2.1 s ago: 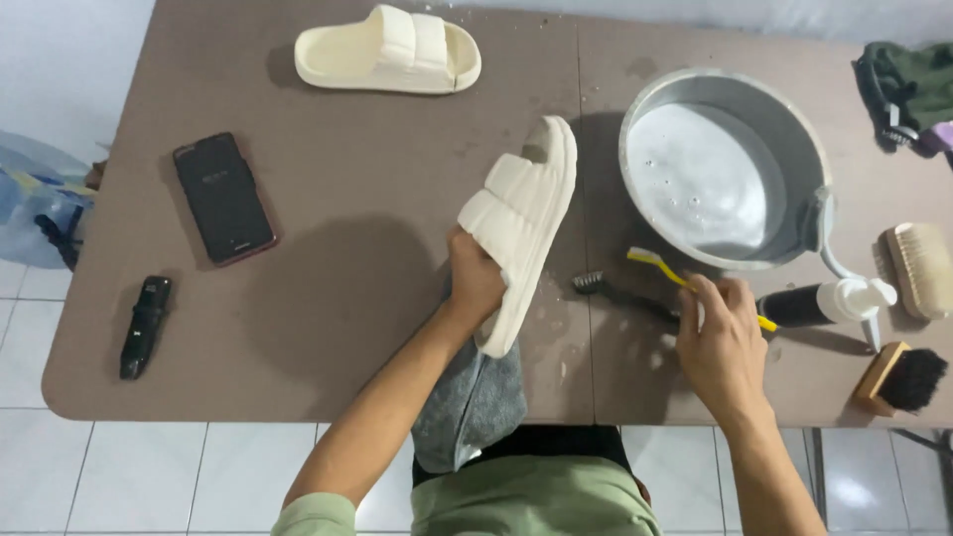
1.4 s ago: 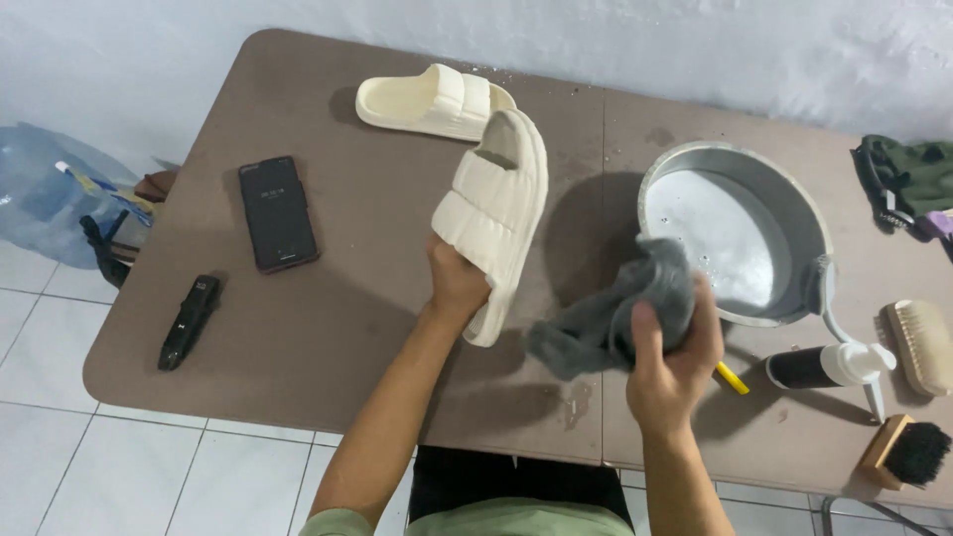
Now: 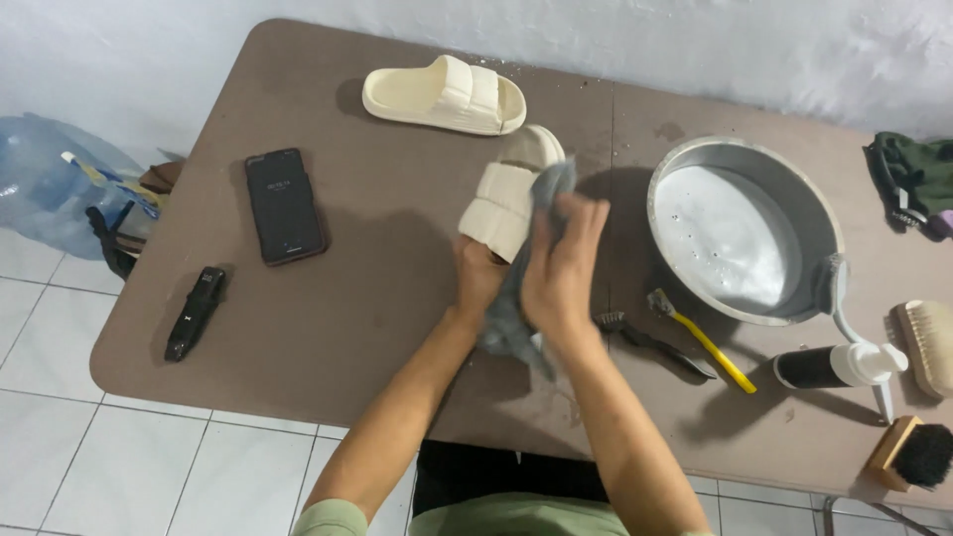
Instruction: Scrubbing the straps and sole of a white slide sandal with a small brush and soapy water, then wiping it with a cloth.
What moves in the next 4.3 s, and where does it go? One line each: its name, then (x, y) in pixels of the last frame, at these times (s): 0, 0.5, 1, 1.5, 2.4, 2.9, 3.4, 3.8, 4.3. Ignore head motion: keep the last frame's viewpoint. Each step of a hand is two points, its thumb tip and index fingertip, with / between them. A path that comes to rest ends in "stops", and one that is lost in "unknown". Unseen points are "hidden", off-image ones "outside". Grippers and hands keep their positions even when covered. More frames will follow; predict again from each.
white slide sandal: (509, 219) (490, 215) (519, 237) (499, 225) (573, 284) (586, 318) (593, 327) (580, 294) (586, 298)
small yellow brush: (703, 341) (703, 341) (703, 341) (703, 341) (703, 341) (703, 341) (703, 341) (703, 341) (797, 345)
gray cloth: (529, 275) (507, 275) (555, 251) (514, 332) (527, 384) stops
black pump bottle with white top: (834, 366) (834, 366) (834, 366) (834, 366) (843, 368) (732, 369) (735, 300) (861, 377) (841, 386)
left hand: (508, 236)/(504, 256) (509, 236)/(505, 238) (519, 244)/(522, 253) (513, 222)/(499, 209) (556, 273)/(550, 255) (572, 306)/(573, 287) (576, 304)/(578, 285) (562, 306)/(568, 289) (574, 306)/(582, 290)
right hand: (544, 215)/(553, 197) (491, 303)/(493, 257) (566, 172)/(564, 128) (500, 364)/(485, 322) (818, 344)/(910, 337) (678, 359)/(722, 317) (676, 301)/(729, 264) (811, 348)/(921, 348) (721, 357)/(730, 349)

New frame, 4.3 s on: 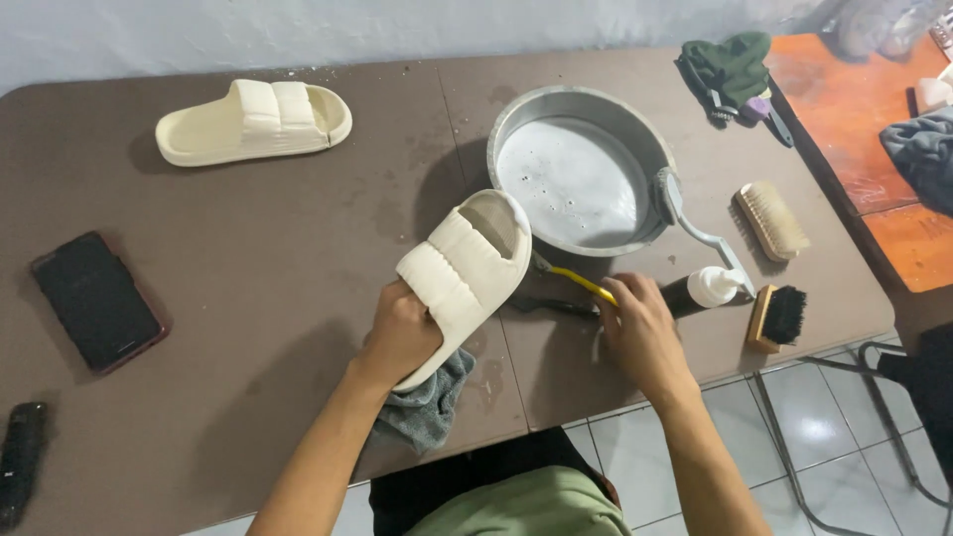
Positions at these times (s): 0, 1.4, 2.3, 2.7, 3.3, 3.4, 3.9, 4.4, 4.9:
white slide sandal: (459, 286) (374, 254) (405, 266) (404, 268) (394, 260) (401, 271) stops
small yellow brush: (593, 287) (626, 184) (581, 224) (552, 286) (601, 234) (552, 289) (555, 281) (571, 276) (566, 281)
left hand: (449, 298)/(453, 280) (442, 269)/(375, 246) (444, 270)/(389, 241) (445, 270)/(389, 241) (440, 271)/(387, 250) (441, 269)/(389, 244) (440, 262)/(392, 238) (445, 270)/(393, 251) (445, 275)/(402, 255)
right hand: (602, 297)/(606, 287) (638, 195)/(622, 180) (530, 254)/(552, 242) (523, 275)/(547, 264) (543, 260)/(563, 252) (524, 280)/(545, 269) (527, 267)/(547, 261) (531, 278)/(554, 266) (526, 288)/(548, 276)

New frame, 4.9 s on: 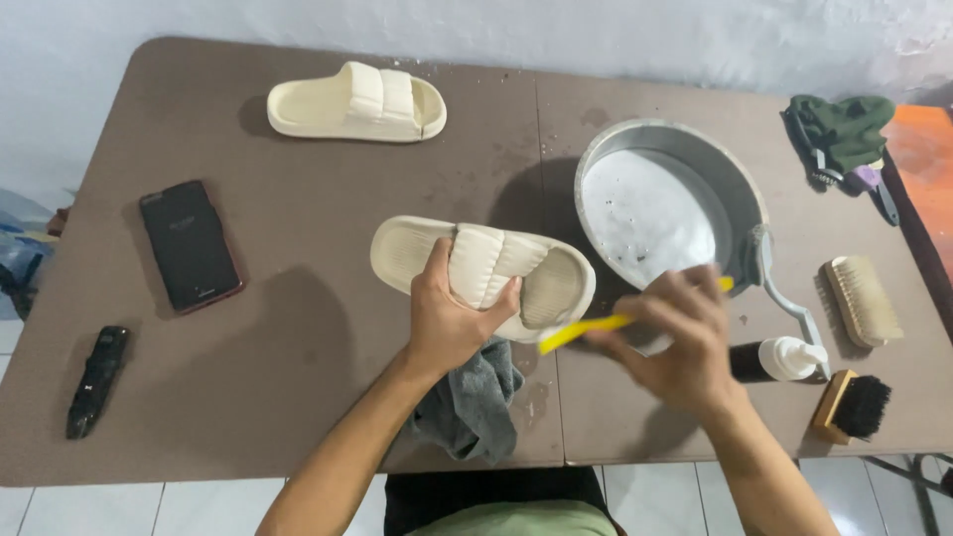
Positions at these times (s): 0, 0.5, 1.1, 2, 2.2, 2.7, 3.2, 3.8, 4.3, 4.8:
white slide sandal: (482, 275) (488, 291) (505, 311) (493, 298) (492, 307) (491, 298) (483, 283) (472, 276) (489, 296) (509, 327)
small yellow brush: (634, 316) (650, 305) (599, 365) (615, 350) (621, 350) (634, 314) (652, 301) (607, 331) (631, 335) (606, 383)
left hand: (519, 288)/(480, 259) (530, 287)/(483, 266) (507, 288)/(479, 297) (506, 286)/(474, 296) (506, 285)/(474, 294) (510, 289)/(478, 299) (505, 256)/(477, 282) (495, 244)/(473, 272) (510, 267)/(475, 288) (513, 307)/(478, 314)
right hand: (596, 315)/(622, 309) (603, 312)/(631, 306) (585, 360)/(589, 351) (595, 355)/(605, 345) (591, 347)/(607, 339) (597, 331)/(621, 323) (594, 317)/(625, 311) (579, 319)/(606, 316) (599, 323)/(627, 318) (588, 378)/(599, 363)

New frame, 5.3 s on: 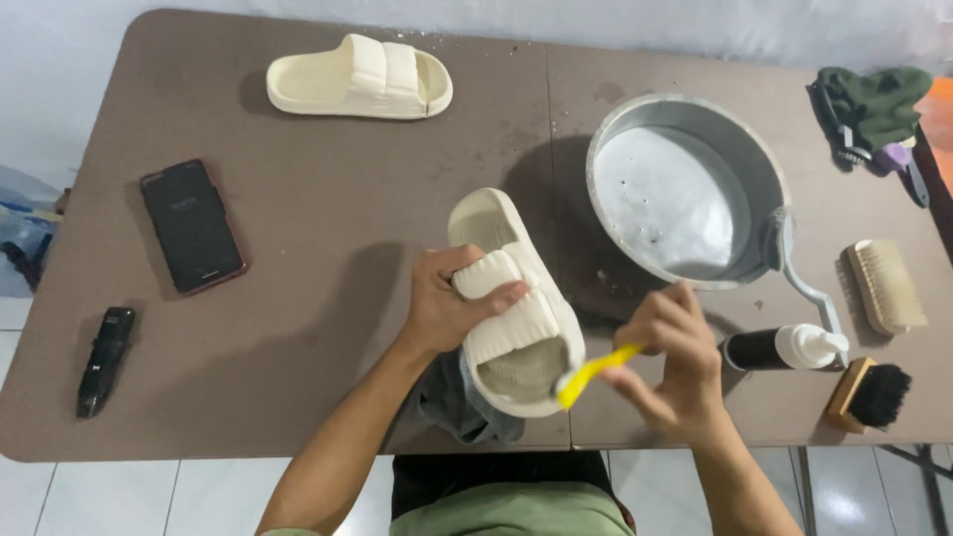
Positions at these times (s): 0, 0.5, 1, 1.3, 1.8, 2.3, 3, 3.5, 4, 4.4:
white slide sandal: (514, 305) (490, 271) (477, 261) (473, 258) (480, 269) (449, 221) (460, 234) (499, 262) (469, 246) (456, 249)
small yellow brush: (625, 353) (645, 317) (649, 316) (617, 333) (651, 325) (652, 356) stops
gray cloth: (462, 398) (462, 398) (462, 398) (462, 398) (462, 398) (462, 398) (499, 205) (558, 308) (502, 325) (523, 340)
left hand: (525, 281)/(494, 287) (516, 258)/(479, 272) (510, 241)/(478, 267) (488, 220)/(468, 249) (496, 226)/(477, 247) (420, 197)/(427, 204) (475, 227)/(461, 229) (489, 247)/(471, 250) (490, 257)/(462, 267) (505, 275)/(470, 297)
right hand: (591, 358)/(611, 345) (605, 322)/(636, 317) (603, 312)/(632, 315) (589, 313)/(614, 320) (622, 290)/(647, 292) (504, 376)/(528, 326) (570, 200)/(558, 157) (587, 144)/(562, 193) (594, 224)/(583, 176) (607, 182)/(589, 238)

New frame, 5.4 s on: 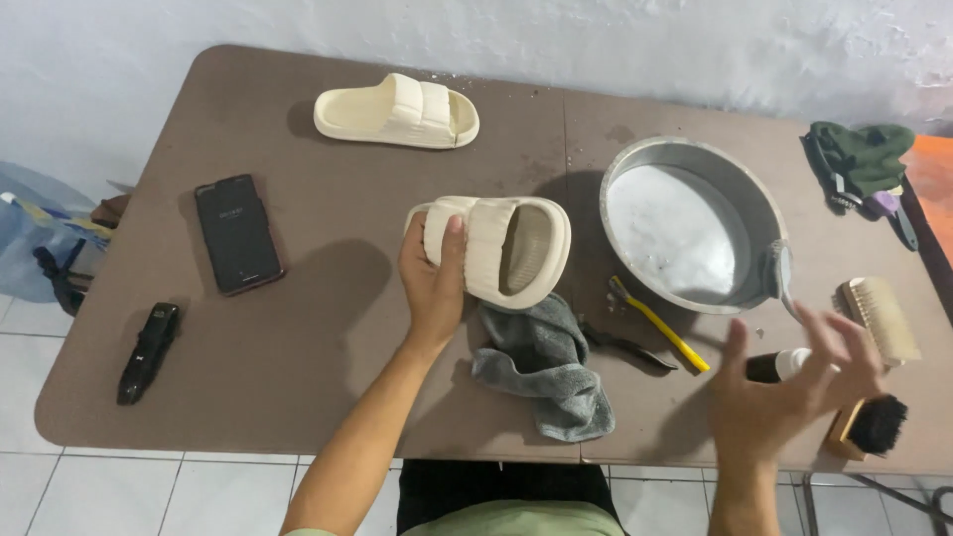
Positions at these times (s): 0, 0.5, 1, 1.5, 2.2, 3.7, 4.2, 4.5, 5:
white slide sandal: (488, 249) (555, 260) (540, 314) (545, 328) (556, 316) (547, 318) (551, 323) stops
small yellow brush: (660, 325) (660, 325) (660, 325) (660, 325) (704, 312) (723, 310) (688, 277) (646, 284) (595, 343)
black pump bottle with white top: (779, 365) (772, 381) (599, 380) (685, 306) (794, 372) stops
left hand: (452, 224)/(456, 223) (518, 253)/(539, 226) (548, 287)/(532, 295) (554, 294)/(543, 307) (557, 286)/(540, 309) (556, 283)/(551, 295) (559, 289)/(565, 299) stops
right hand: (719, 313)/(766, 302) (776, 351)/(843, 331) (579, 382)/(582, 349) (647, 302)/(695, 265) (691, 341)/(700, 345) (754, 304)/(746, 293) (729, 303)/(728, 285) (702, 317)/(696, 305) (590, 366)/(612, 356)

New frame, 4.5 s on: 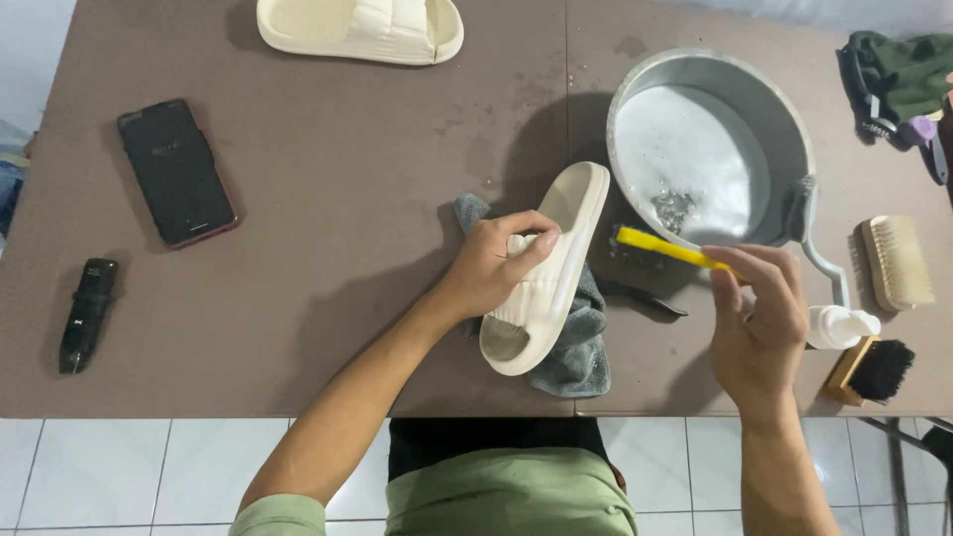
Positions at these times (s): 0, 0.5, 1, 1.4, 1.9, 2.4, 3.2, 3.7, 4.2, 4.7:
white slide sandal: (546, 271) (551, 269) (550, 282) (553, 292) (557, 295) (560, 295) (558, 294) (557, 297) (553, 288) (552, 291)
small yellow brush: (700, 259) (608, 330) (605, 338) (679, 260) (666, 269) (672, 269) (638, 311) (611, 367) (627, 327) (662, 292)
left hand: (555, 236)/(562, 248) (561, 239)/(565, 248) (561, 243)/(566, 254) (563, 261)/(562, 272) (572, 273)/(561, 288) (574, 274)/(557, 292) (569, 269)/(550, 288) (564, 269)/(543, 291) (558, 258)/(536, 281) (556, 263)/(528, 284)
right hand: (716, 265)/(712, 252) (586, 318)/(611, 307) (580, 319)/(612, 309) (624, 279)/(653, 277) (629, 280)/(659, 280) (650, 263)/(675, 264) (605, 312)/(635, 312) (580, 360)/(608, 358) (603, 320)/(633, 320) (656, 272)/(682, 281)

